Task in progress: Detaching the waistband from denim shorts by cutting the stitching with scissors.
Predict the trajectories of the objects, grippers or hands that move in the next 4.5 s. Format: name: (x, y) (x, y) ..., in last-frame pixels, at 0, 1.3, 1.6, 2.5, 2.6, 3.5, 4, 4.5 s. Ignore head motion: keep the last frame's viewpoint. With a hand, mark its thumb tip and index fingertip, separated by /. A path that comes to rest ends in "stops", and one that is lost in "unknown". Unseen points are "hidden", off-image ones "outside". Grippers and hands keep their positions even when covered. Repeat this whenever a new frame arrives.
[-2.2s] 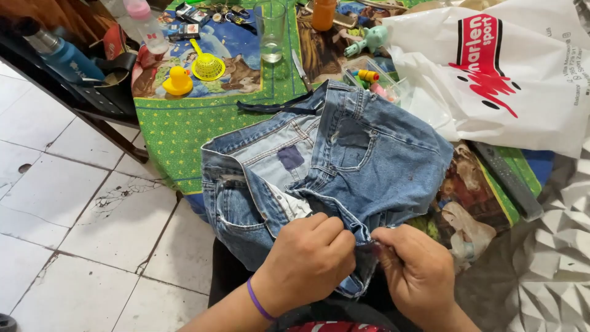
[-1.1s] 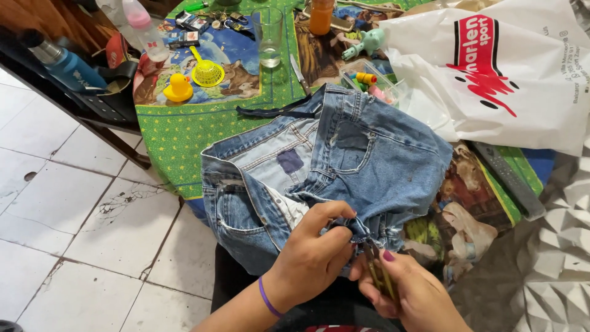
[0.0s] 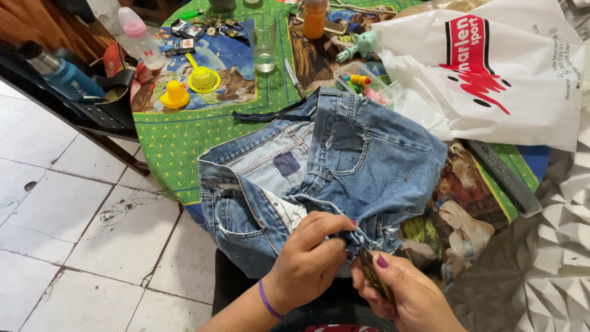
small yellow-handled thread scissors: (372, 274) (369, 272) (392, 272) (393, 253) (392, 245) (389, 243) (394, 243) (396, 240)
left hand: (341, 245)/(339, 250) (344, 249)/(347, 254) (326, 231)/(325, 237) (348, 249)/(342, 260) (349, 247)/(344, 260) (347, 242)/(350, 240) (359, 252)/(354, 257) (350, 247)/(354, 260)
right hand: (376, 254)/(356, 281) (373, 257)/(361, 286) (397, 253)/(379, 284) (370, 250)/(365, 258) (372, 249)/(363, 252) (358, 251)/(355, 237) (366, 244)/(376, 256) (372, 243)/(374, 254)

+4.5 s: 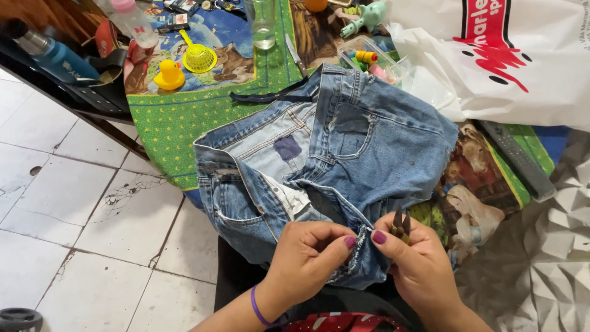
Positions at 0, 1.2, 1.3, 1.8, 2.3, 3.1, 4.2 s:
small yellow-handled thread scissors: (401, 229) (396, 228) (395, 228) (398, 227) (401, 222) (383, 232) (381, 238)
left hand: (353, 237)/(357, 250) (352, 244)/(352, 238) (354, 244)/(351, 242) (337, 234)/(338, 238) (345, 247)/(350, 248) (353, 232)/(362, 222) (354, 243)/(358, 231)
right hand: (376, 231)/(378, 243) (370, 231)/(375, 242) (370, 231)/(375, 243) (376, 230)/(374, 240) (386, 217)/(376, 232) (360, 232)/(365, 223) (369, 240)/(363, 252)

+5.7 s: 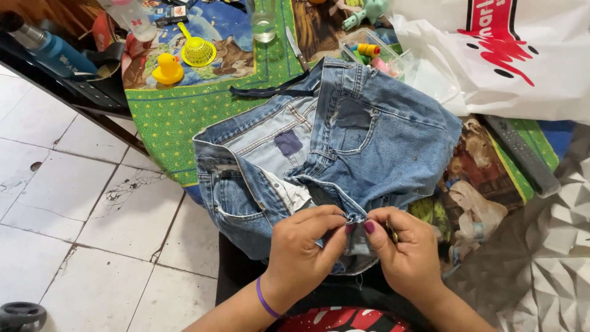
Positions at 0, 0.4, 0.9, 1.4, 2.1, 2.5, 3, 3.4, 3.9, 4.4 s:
small yellow-handled thread scissors: (390, 231) (400, 230) (422, 229) (402, 235) (422, 241) (405, 242) (405, 227) (420, 218) (379, 232) (372, 225)
left hand: (346, 227)/(346, 224) (346, 223)/(347, 220) (328, 214)/(325, 212) (344, 222)/(357, 232) (326, 217)/(339, 229) (346, 221)/(342, 223) (364, 248)/(340, 195) (355, 225)/(349, 234) (341, 225)/(359, 221) (347, 228)/(357, 212)
right hand: (369, 222)/(366, 228) (382, 220)/(377, 223) (400, 219)/(393, 213) (373, 233)/(381, 205) (390, 232)/(390, 236) (371, 246)/(371, 228) (377, 224)/(381, 229) (404, 213)/(388, 216) (382, 240)/(392, 253) (375, 232)/(388, 245)

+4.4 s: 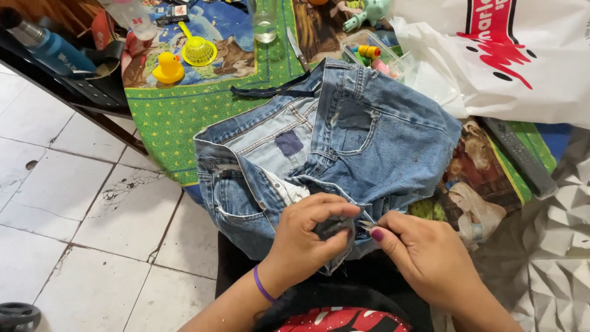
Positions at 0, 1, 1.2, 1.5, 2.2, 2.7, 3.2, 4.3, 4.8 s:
small yellow-handled thread scissors: (372, 226) (376, 233) stops
left hand: (348, 228)/(358, 213) (349, 241)/(369, 226) (348, 239)/(369, 224) (348, 240)/(369, 226) (349, 240)/(371, 226) (350, 239)/(373, 227) (351, 238)/(373, 226) (350, 240)/(373, 227) (351, 244)/(374, 229)
right hand: (375, 233)/(388, 246) (378, 236)/(400, 254) (380, 238)/(399, 256) (379, 238)/(393, 254) (380, 241)/(392, 254) (382, 240)/(396, 254) (379, 239)/(391, 250) (379, 240)/(396, 254) (379, 244)/(398, 256)

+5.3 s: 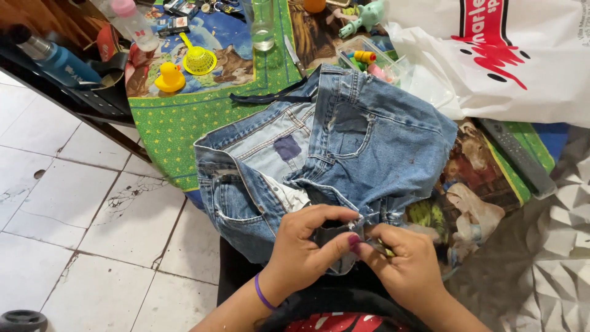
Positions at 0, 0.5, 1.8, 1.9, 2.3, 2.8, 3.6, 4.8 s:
small yellow-handled thread scissors: (382, 247) (370, 257) (363, 253) (363, 253) (363, 252) (362, 248) (366, 247) (372, 232)
left hand: (356, 234)/(356, 217) (349, 226)/(347, 230) (346, 210)/(341, 209) (346, 212)/(343, 208) (346, 216)/(345, 211) (350, 220)/(348, 218) (349, 219)/(348, 216) (346, 211)/(347, 211)
right hand: (357, 246)/(362, 245) (358, 255)/(361, 258) (368, 227)/(346, 251) (369, 226)/(345, 250) (370, 226)/(347, 250) (368, 228)/(360, 251) (370, 228)/(357, 252) (378, 218)/(361, 240)

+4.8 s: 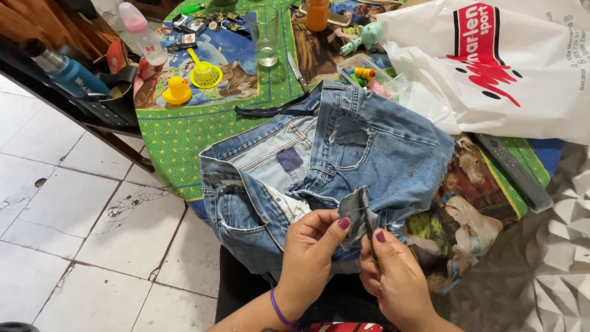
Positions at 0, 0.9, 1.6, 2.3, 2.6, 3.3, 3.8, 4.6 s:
small yellow-handled thread scissors: (372, 242) (374, 243) (375, 243) (416, 188) (432, 187) (479, 179) (478, 174) (356, 252)
left hand: (346, 221)/(347, 220) (325, 208)/(323, 214) (297, 186)/(297, 192) (340, 211)/(338, 177) (330, 191)/(334, 178) (308, 199)/(304, 222) (302, 194)/(281, 220) (318, 211)/(318, 224)
right hand: (378, 229)/(362, 250) (352, 250)/(353, 245) (357, 238)/(366, 254) (389, 188)/(394, 189) (405, 184)/(416, 179) (472, 178)/(450, 193) (470, 167)/(455, 171) (360, 227)/(346, 258)

